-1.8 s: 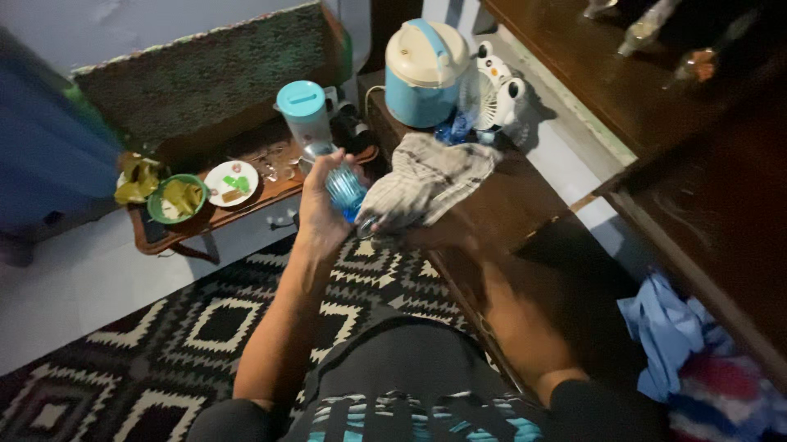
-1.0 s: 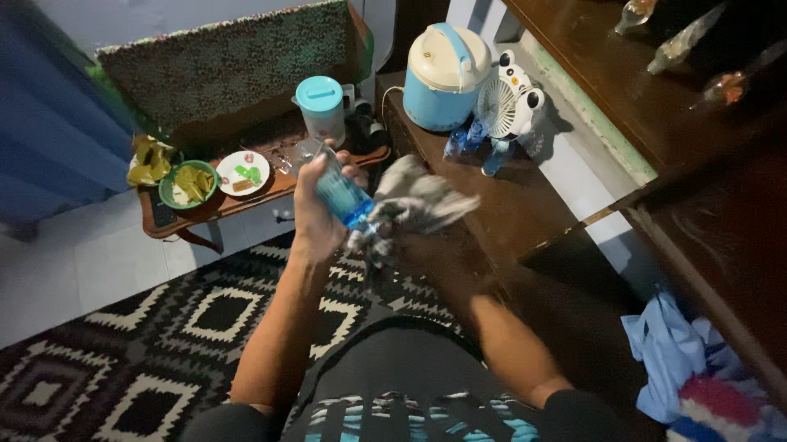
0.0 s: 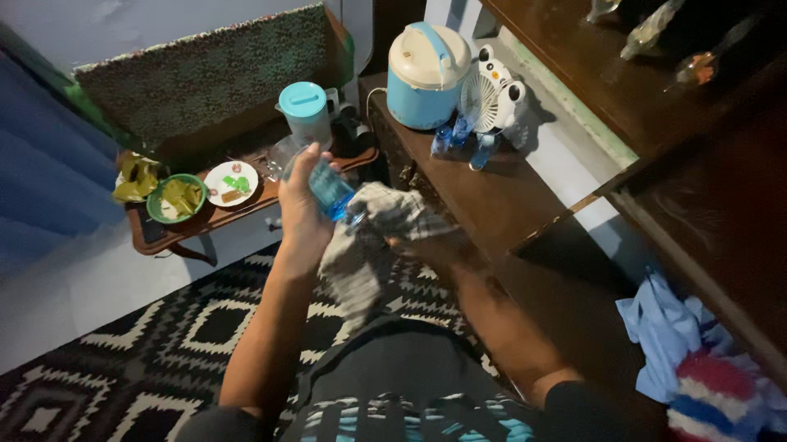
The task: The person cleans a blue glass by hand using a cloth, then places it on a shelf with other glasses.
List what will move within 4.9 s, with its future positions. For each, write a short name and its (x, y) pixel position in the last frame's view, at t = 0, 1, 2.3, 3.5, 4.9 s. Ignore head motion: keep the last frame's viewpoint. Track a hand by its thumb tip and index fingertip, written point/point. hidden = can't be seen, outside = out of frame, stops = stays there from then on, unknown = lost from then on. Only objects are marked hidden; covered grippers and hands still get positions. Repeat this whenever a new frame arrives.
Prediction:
blue ribbed stemmed glass: (322, 184) (312, 180) (286, 174) (345, 212) (301, 211)
checkered cloth: (373, 239) (425, 243) (370, 240) (417, 206) (367, 258)
left hand: (311, 149)/(315, 144) (276, 148)/(301, 152) (251, 143)/(276, 147) (360, 212)/(357, 166) (350, 216)/(370, 165)
right hand: (373, 217)/(364, 185) (354, 280)/(358, 244) (325, 310)/(322, 260) (412, 248)/(414, 232) (374, 254)/(367, 247)

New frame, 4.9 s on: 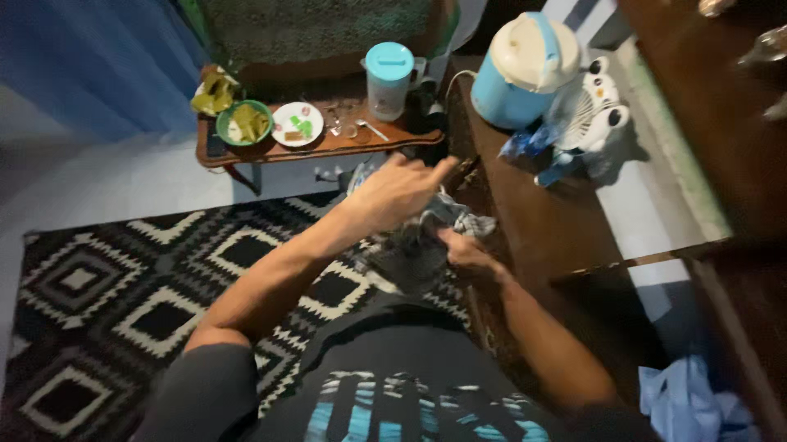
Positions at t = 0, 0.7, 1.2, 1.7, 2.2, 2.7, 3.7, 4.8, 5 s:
blue ribbed stemmed glass: (368, 179) (399, 190) (393, 205) (405, 217) (402, 213) (442, 166) (406, 201) (399, 215) (396, 211)
checkered cloth: (416, 246) (439, 246) (439, 251) (440, 256) (414, 288) (498, 228) (475, 238) (404, 280) (438, 244)
left hand: (413, 200)/(451, 154) (381, 134)/(397, 144) (370, 143)/(379, 160) (384, 155)/(398, 164) (373, 163)/(386, 156) (392, 152)/(399, 145) (390, 139)/(397, 155) (384, 174)/(391, 165) (384, 161)/(386, 167)
right hand: (424, 245)/(419, 235) (407, 272)/(389, 261) unknown

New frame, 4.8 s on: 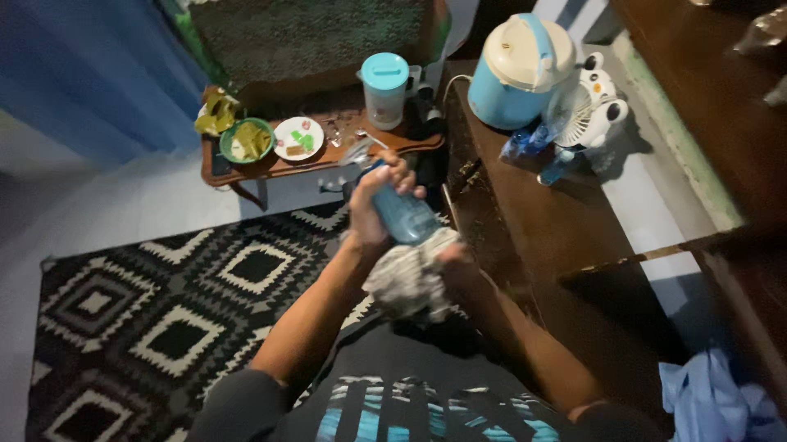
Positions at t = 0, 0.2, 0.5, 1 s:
blue ribbed stemmed glass: (401, 210) (397, 208) (381, 195) (372, 192)
checkered cloth: (411, 276) (442, 239) (438, 250) (441, 237)
left hand: (383, 172)/(389, 163) (383, 159)/(385, 165) (355, 150)/(360, 151) (346, 150)/(354, 156)
right hand: (412, 284)/(395, 269) (412, 275)/(395, 262) (424, 276)/(405, 262) (428, 276)/(407, 262)

